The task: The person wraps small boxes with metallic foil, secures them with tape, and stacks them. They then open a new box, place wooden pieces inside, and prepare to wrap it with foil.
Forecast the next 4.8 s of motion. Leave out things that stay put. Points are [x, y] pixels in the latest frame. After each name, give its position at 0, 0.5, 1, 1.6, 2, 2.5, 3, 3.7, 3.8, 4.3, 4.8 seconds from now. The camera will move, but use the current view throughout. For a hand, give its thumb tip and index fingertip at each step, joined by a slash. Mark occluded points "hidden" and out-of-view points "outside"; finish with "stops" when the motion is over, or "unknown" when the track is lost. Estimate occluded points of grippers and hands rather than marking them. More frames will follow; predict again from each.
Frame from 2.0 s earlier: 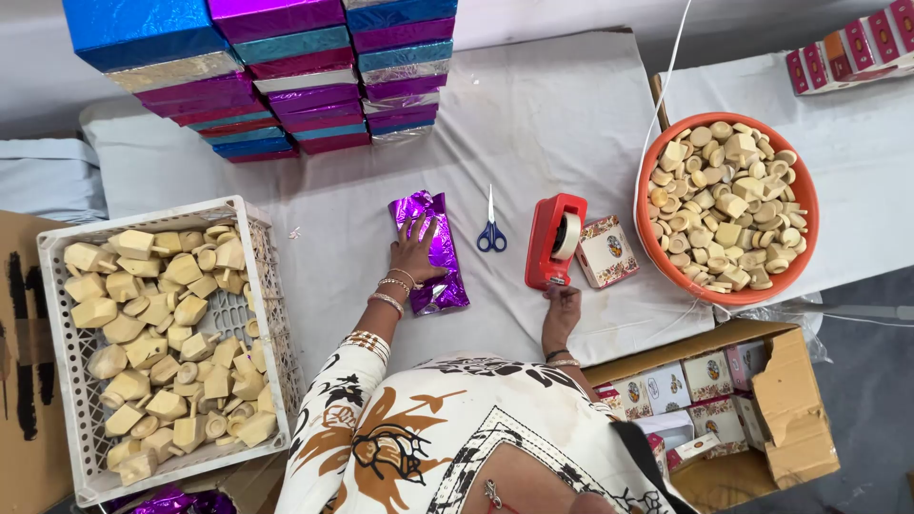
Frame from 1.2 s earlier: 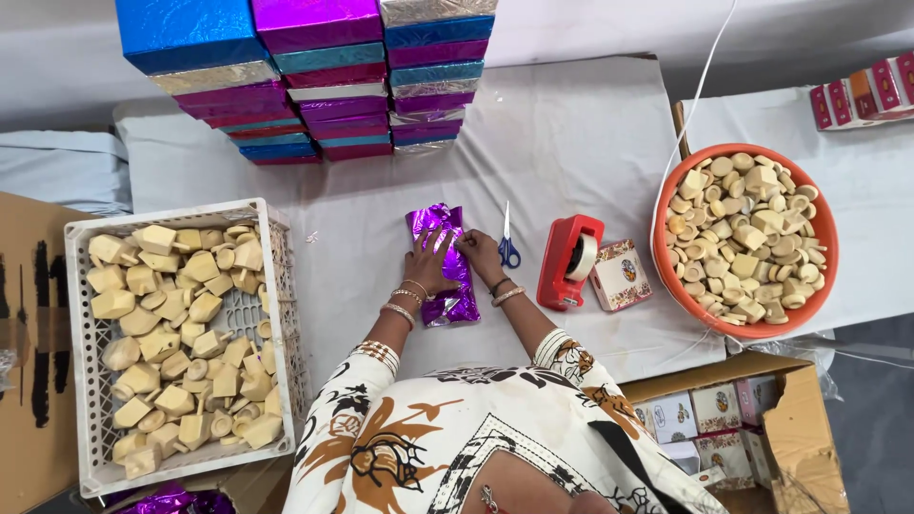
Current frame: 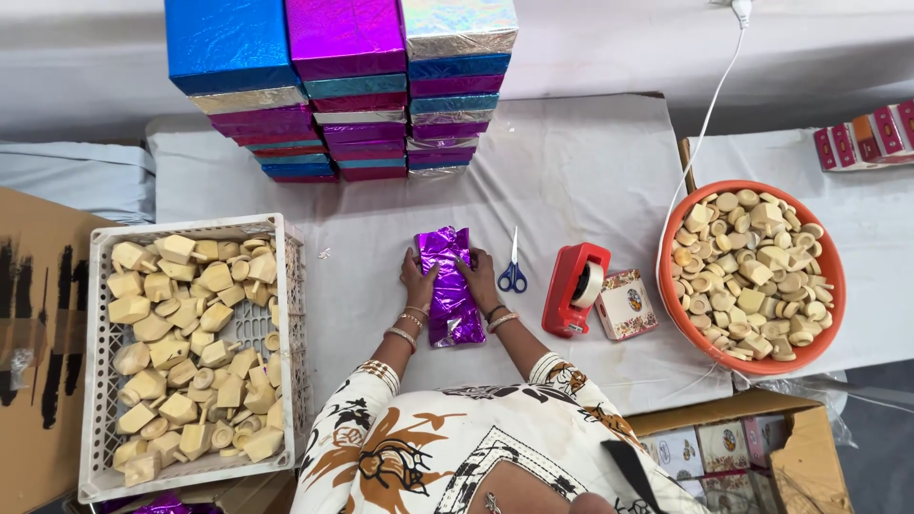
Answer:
small box in purple foil: [448, 286] [448, 264] [451, 272] [452, 277] [453, 278] [451, 279] [447, 281] [435, 279] stops
left hand: [440, 264]/[409, 245] [436, 246]/[423, 229] [443, 255]/[432, 242] [446, 257]/[438, 250] [451, 257]/[440, 248] [449, 252]/[442, 253] [444, 252]/[440, 250] [413, 252]/[396, 241] [421, 273]/[397, 258] [411, 260]/[409, 245] [421, 268]/[417, 267]
right hand: [457, 260]/[469, 247] [455, 258]/[470, 227] [451, 266]/[464, 241] [463, 257]/[470, 252] [464, 259]/[470, 248] [458, 264]/[461, 255] [447, 275]/[449, 264] [448, 270]/[443, 261] [448, 273]/[438, 265] [446, 278]/[426, 265] [446, 275]/[428, 262]

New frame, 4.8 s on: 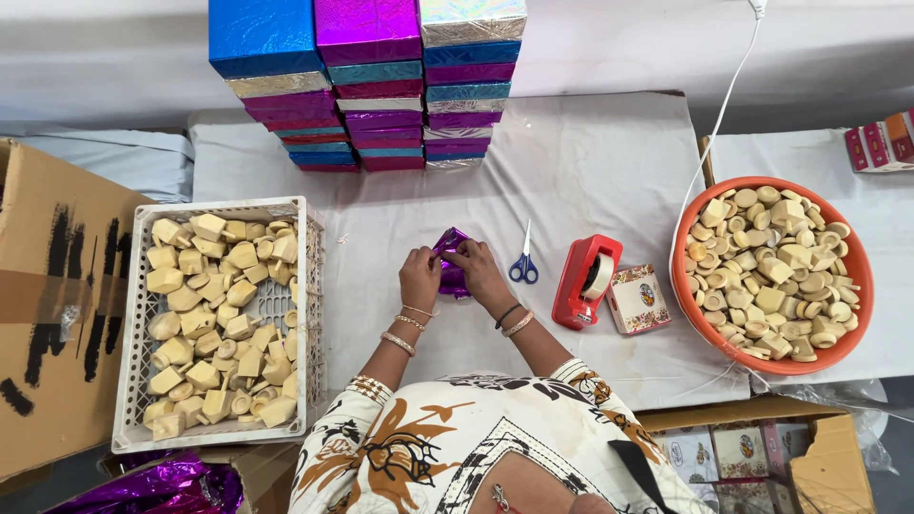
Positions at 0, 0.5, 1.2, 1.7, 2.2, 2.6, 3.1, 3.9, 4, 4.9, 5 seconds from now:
left hand: [437, 258]/[433, 256] [444, 264]/[443, 258] [444, 271]/[451, 258] [458, 264]/[452, 256] [441, 259]/[440, 249] [433, 253]/[436, 238] [443, 251]/[445, 246] [443, 253]/[448, 246] [442, 253]/[447, 247] [447, 258]/[448, 254] [447, 261]/[448, 257]
right hand: [461, 265]/[444, 252] [462, 263]/[448, 250] [470, 251]/[470, 238] [474, 251]/[470, 233] [464, 250]/[462, 234] [464, 249]/[461, 236] [464, 249]/[461, 237] [466, 248]/[463, 244] [467, 248]/[464, 245] [466, 258]/[467, 254] [467, 258]/[468, 255]

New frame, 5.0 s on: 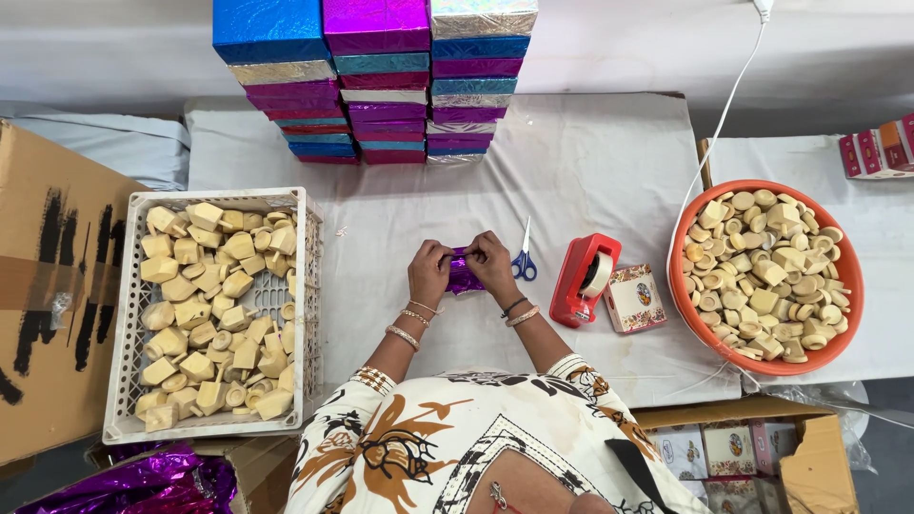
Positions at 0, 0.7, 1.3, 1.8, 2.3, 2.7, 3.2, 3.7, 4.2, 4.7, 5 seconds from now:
left hand: [449, 257]/[450, 253] [448, 266]/[455, 255] [446, 258]/[456, 235] [458, 271]/[469, 249] [458, 269]/[470, 250] [457, 270]/[474, 248] [457, 265]/[462, 245] [455, 269]/[468, 254] [457, 268]/[461, 251] [459, 266]/[458, 244] [457, 255]/[459, 242]
right hand: [469, 255]/[470, 251] [479, 268]/[467, 253] [483, 265]/[472, 251] [479, 265]/[478, 252] [564, 289]/[564, 284] [513, 266]/[510, 253] [481, 247]/[477, 234] [478, 253]/[482, 248] [475, 255]/[473, 248] [480, 251]/[483, 231] [482, 252]/[477, 239]

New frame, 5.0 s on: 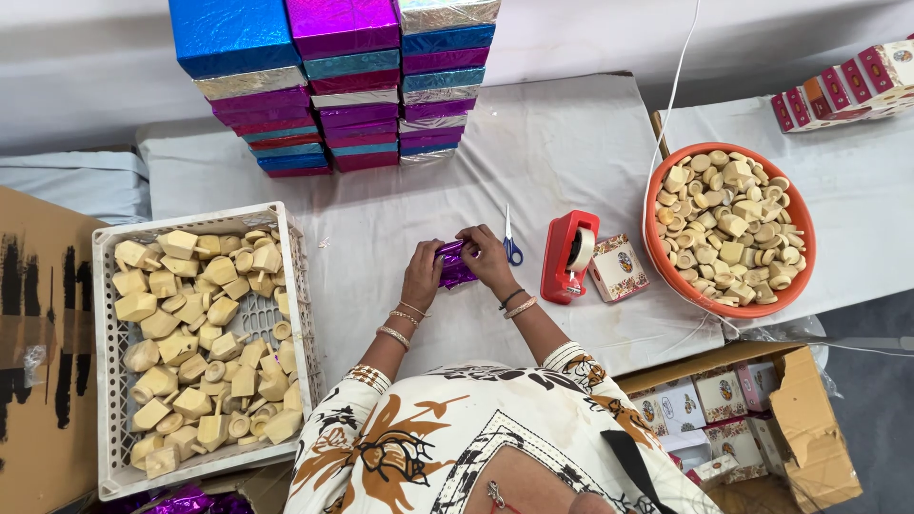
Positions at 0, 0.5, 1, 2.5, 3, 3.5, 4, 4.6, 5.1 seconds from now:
left hand: [441, 256]/[442, 242] [439, 256]/[441, 248] [440, 265]/[443, 258] [439, 276]/[460, 253] stops
right hand: [464, 249]/[459, 236] [462, 248]/[456, 241] [464, 257]/[459, 250] [475, 272]/[463, 257] [571, 279]/[577, 273] [582, 283]/[579, 284] [585, 292]/[586, 291] [576, 301]/[576, 300] [570, 300]/[570, 300]

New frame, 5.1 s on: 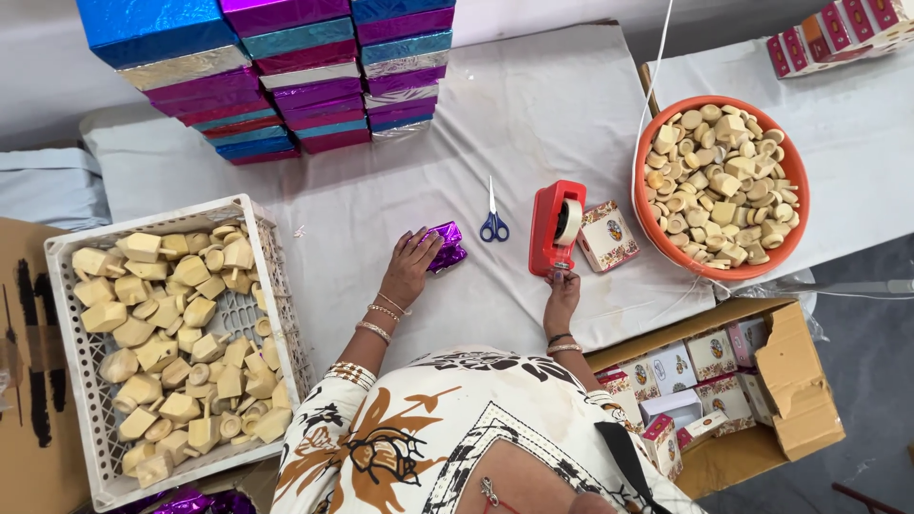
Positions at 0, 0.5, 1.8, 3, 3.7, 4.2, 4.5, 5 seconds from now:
left hand: [423, 259]/[441, 235] [422, 261]/[441, 236] [423, 262]/[443, 240] [414, 260]/[422, 242] stops
right hand: [559, 271]/[559, 271] [562, 264]/[563, 264] [450, 234]/[455, 229] [586, 249]/[586, 246] [571, 242]/[570, 243] [571, 253]/[578, 254] [565, 254]/[571, 254] [554, 270]/[559, 269]

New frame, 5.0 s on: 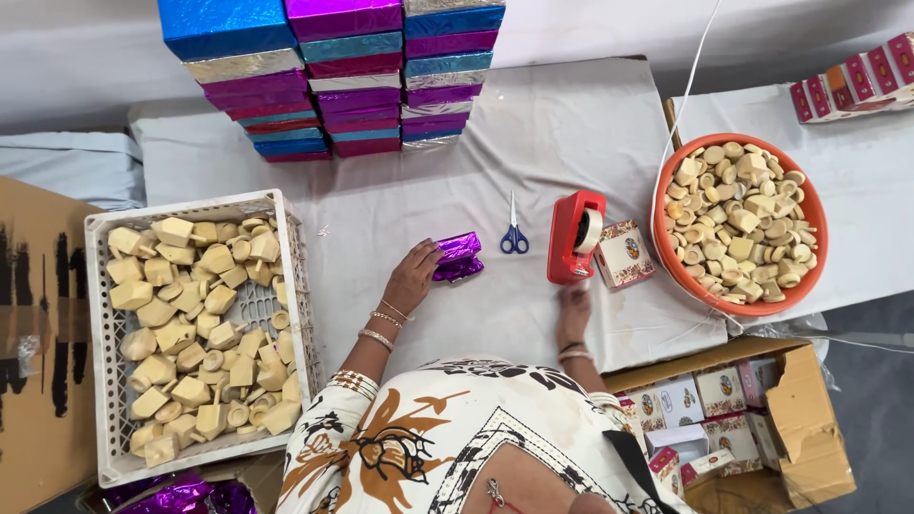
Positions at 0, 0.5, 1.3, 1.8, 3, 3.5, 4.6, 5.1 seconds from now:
small box in purple foil: [454, 257] [453, 256] [444, 259] [447, 253] [436, 218] [440, 225] [446, 231] [449, 227]
left hand: [433, 266]/[442, 251] [431, 266]/[438, 252] [427, 266]/[434, 251] [438, 260]/[434, 246] [419, 249]/[404, 235] [429, 236]/[419, 201] [431, 230]/[423, 218] [436, 223]/[424, 218]
right hand: [566, 289]/[571, 288] [487, 266]/[491, 263] [438, 246]/[445, 236] [445, 234]/[455, 218] [454, 237]/[461, 214] [459, 243]/[458, 208] [468, 207]/[465, 199] [455, 247]/[462, 197]

